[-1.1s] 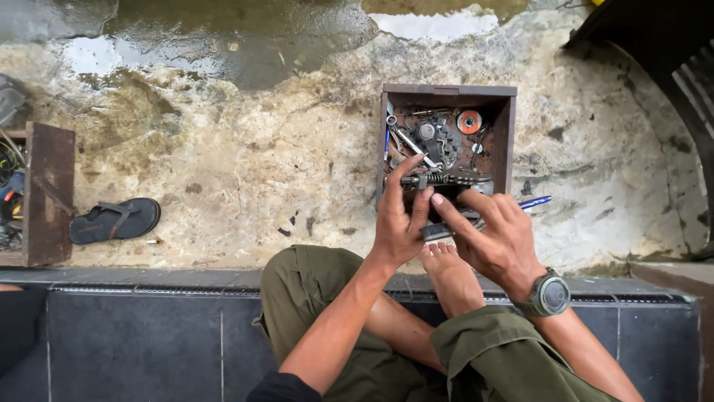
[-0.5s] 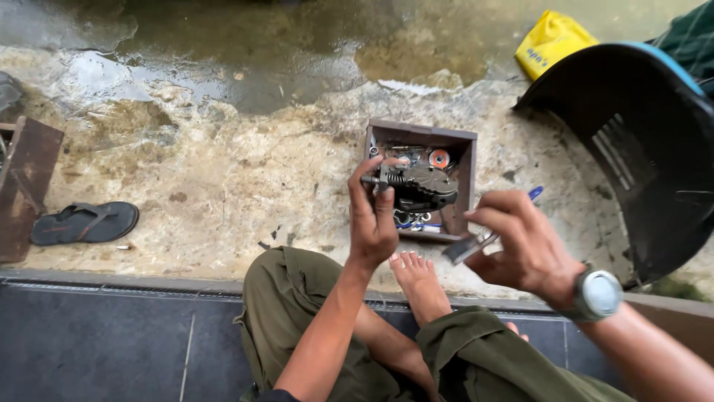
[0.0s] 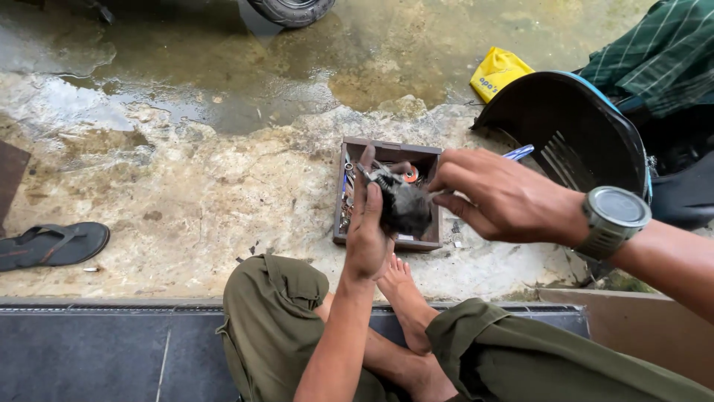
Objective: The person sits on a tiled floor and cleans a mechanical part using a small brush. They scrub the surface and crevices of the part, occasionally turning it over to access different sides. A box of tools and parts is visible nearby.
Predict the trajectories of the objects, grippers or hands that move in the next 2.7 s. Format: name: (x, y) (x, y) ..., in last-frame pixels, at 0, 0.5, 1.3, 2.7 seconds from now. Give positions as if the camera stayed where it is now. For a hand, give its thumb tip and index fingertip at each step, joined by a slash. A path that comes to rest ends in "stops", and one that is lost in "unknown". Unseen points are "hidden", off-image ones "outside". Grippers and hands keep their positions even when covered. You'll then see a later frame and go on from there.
dark metal mechanical part with spring: (398, 203) (400, 230) (397, 236) (393, 235)
small blue-handled brush: (471, 176) (451, 218) (435, 220) (435, 219)
left hand: (374, 187)/(371, 149) (378, 210)/(390, 180) (376, 218)/(386, 185) (370, 217)/(380, 185)
right hand: (436, 202)/(432, 195) (434, 236)/(425, 233) (438, 230)/(423, 234) (451, 229)/(429, 227)

